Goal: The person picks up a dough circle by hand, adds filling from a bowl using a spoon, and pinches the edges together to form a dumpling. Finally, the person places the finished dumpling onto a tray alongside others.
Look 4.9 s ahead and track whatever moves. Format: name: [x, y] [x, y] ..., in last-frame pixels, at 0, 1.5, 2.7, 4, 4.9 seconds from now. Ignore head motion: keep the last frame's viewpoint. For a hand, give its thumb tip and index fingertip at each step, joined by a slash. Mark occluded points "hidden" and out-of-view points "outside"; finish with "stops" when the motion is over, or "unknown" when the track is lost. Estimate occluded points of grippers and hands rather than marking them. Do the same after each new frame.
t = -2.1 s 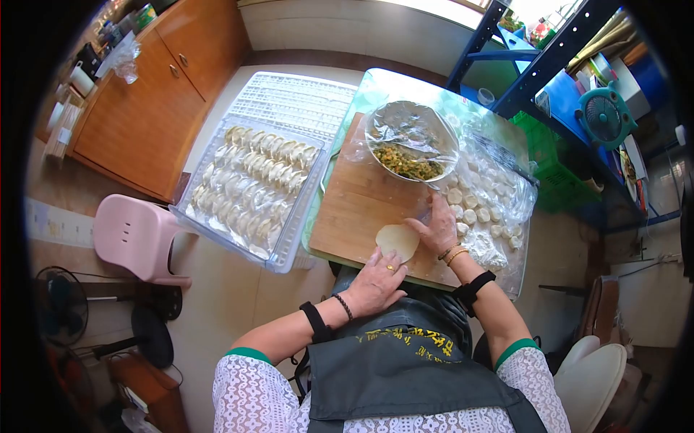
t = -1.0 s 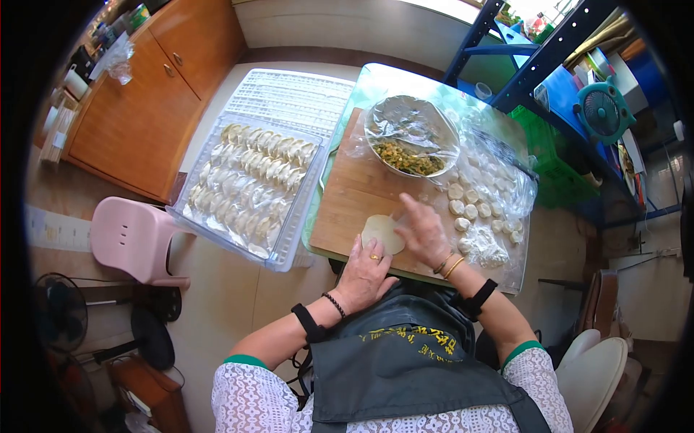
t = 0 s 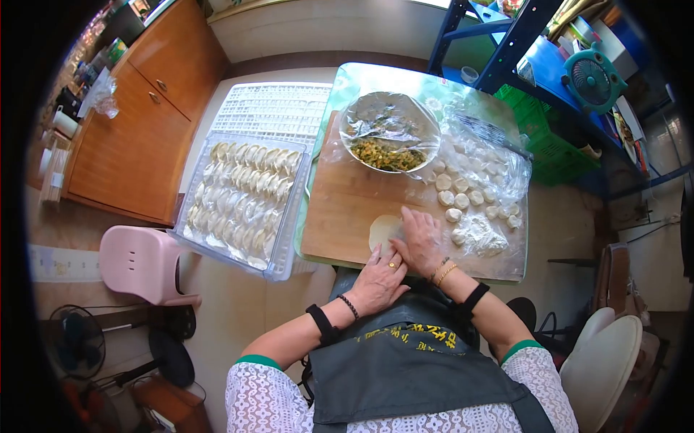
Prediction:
flat round dough wrapper: [386, 234] [370, 235] [380, 234] [370, 228] [370, 230]
small clear plastic cup: [399, 231] [378, 205] [399, 209] hidden [390, 204]
left hand: [407, 289]/[408, 260] [389, 283]/[384, 255] [392, 288]/[390, 260] [380, 273]/[378, 245] [382, 286]/[379, 258]
right hand: [394, 241]/[405, 207] [365, 213]/[380, 177] [384, 219]/[403, 188] [378, 239]/[379, 205] [373, 211]/[392, 181]

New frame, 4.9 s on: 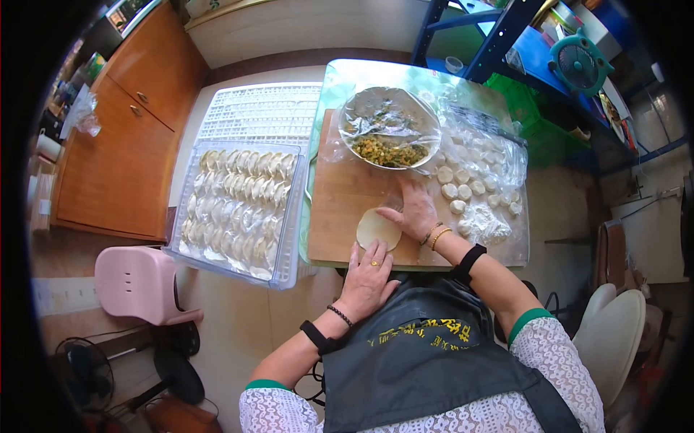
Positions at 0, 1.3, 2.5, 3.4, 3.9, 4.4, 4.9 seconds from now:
flat round dough wrapper: [378, 229] [377, 232] [383, 239] [384, 241] [442, 231] [463, 221] [386, 232]
small clear plastic cup: [397, 201] [387, 197] [435, 197] stops
left hand: [395, 284]/[390, 256] [395, 283]/[390, 257] [358, 235]/[359, 229] [360, 200]/[369, 202] [377, 208]/[383, 211] [408, 219]/[417, 231] [355, 203]/[396, 209]
right hand: [380, 209]/[396, 178] [376, 209]/[390, 174] [394, 224]/[396, 220] [389, 228]/[390, 223] [452, 233]/[452, 228] [456, 235]/[459, 224] [423, 226]/[425, 211]

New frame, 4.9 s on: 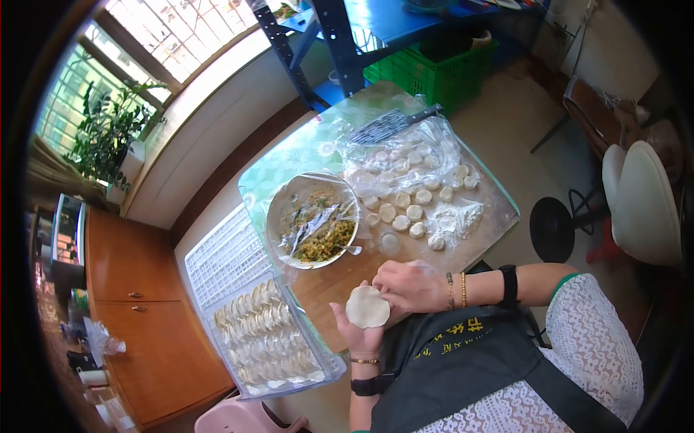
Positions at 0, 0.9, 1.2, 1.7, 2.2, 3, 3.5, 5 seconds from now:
flat round dough wrapper: [368, 307] [358, 313] [357, 307] [343, 306] [308, 301] [311, 308] [302, 310] [333, 292]
metal spoon: [345, 248] [338, 241] [344, 236] [339, 237] [356, 234] [356, 234] [356, 234] [348, 235]
left hand: [329, 305]/[362, 284] [340, 306]/[358, 292] [342, 300]/[356, 287] [328, 301]/[342, 287] [288, 298]/[303, 282] [294, 306]/[306, 293] [284, 310]/[298, 296] [318, 286]/[334, 272]
right hand: [383, 297]/[376, 284] [343, 245]/[344, 239] [347, 238]/[350, 235] [338, 236]/[341, 235] [338, 194]/[329, 178] [271, 195]/[272, 183] [264, 187]/[278, 185] [345, 229]/[343, 219]

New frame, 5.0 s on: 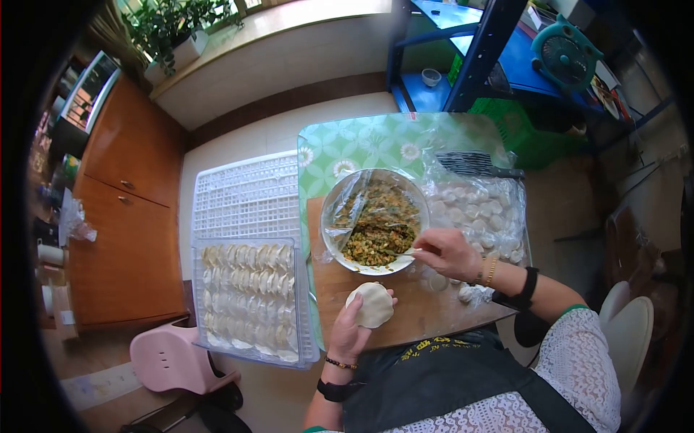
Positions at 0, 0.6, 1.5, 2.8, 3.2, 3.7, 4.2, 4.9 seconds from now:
flat round dough wrapper: [370, 305] [360, 323] [362, 316] [378, 276] [381, 282] [369, 293] [359, 296] [355, 298]
metal spoon: [403, 254] [387, 249] [396, 247] [401, 277] [407, 284] [421, 261] [407, 256] [390, 243]
left hand: [359, 294]/[377, 285] [342, 308]/[367, 301] [341, 302]/[366, 293] [343, 259]/[378, 245] [346, 265]/[383, 252] [333, 279]/[371, 266] [324, 285]/[363, 272] [321, 286]/[359, 275]
right hand: [417, 256]/[420, 246] [402, 272]/[407, 268] [411, 256]/[410, 256] [437, 302]/[434, 294] [443, 314]/[441, 306] [448, 293]/[444, 285] [435, 275]/[434, 269] [409, 256]/[407, 251]

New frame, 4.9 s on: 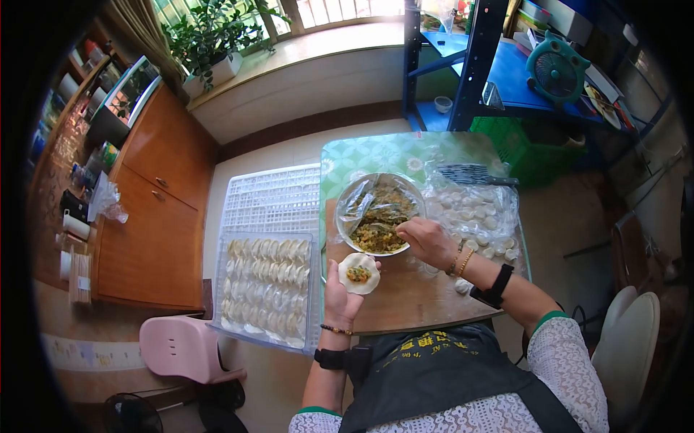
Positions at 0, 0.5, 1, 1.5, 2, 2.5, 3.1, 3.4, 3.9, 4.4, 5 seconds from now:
flat round dough wrapper: [359, 274] [361, 273] [361, 273] [362, 273] [367, 268] [369, 272] [368, 274] [368, 275] [370, 279] [390, 290] [412, 313]
metal spoon: [390, 229] [397, 240] [394, 239] [405, 233] [386, 258] [384, 270] [387, 270] [386, 275] [395, 247] [406, 250] [406, 250]
right hand: [403, 234]/[401, 230] [410, 245]/[411, 241] [408, 231]/[408, 232] [421, 217]/[415, 228] [410, 264]/[404, 259] [412, 281]/[408, 275] [411, 285]/[408, 279] [408, 291]/[405, 283] [405, 255]/[407, 251] [424, 284]/[424, 282] [435, 305]/[436, 307]

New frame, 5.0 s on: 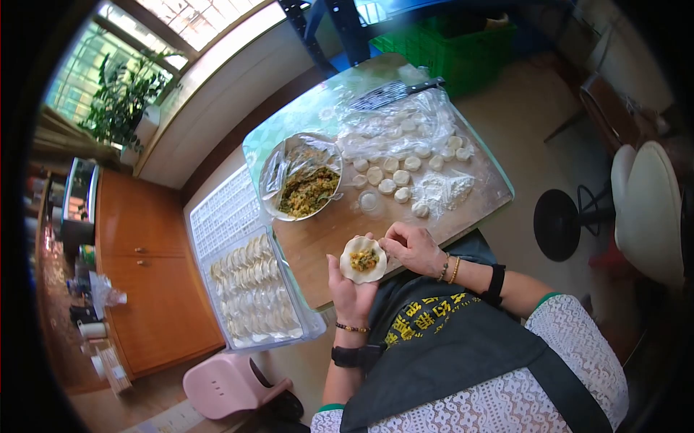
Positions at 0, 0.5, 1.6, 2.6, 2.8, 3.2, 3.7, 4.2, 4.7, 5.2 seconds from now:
flat round dough wrapper: [363, 260] [375, 267] [383, 275] [389, 277] [391, 277] [392, 282] [396, 282] stops
left hand: [328, 255]/[357, 235] [339, 263]/[369, 243] [347, 265]/[384, 256] [356, 266]/[390, 258] [359, 265]/[390, 258] [366, 265]/[396, 262] [370, 262]/[398, 259] stops
right hand: [382, 242]/[389, 244] [388, 255]/[392, 256] [392, 259]/[396, 257] [393, 259]/[401, 261] [394, 262]/[398, 262] [392, 268]/[395, 263] [396, 264]/[397, 263] [399, 259]/[402, 258] [399, 260]/[401, 260] [399, 266]/[400, 264]

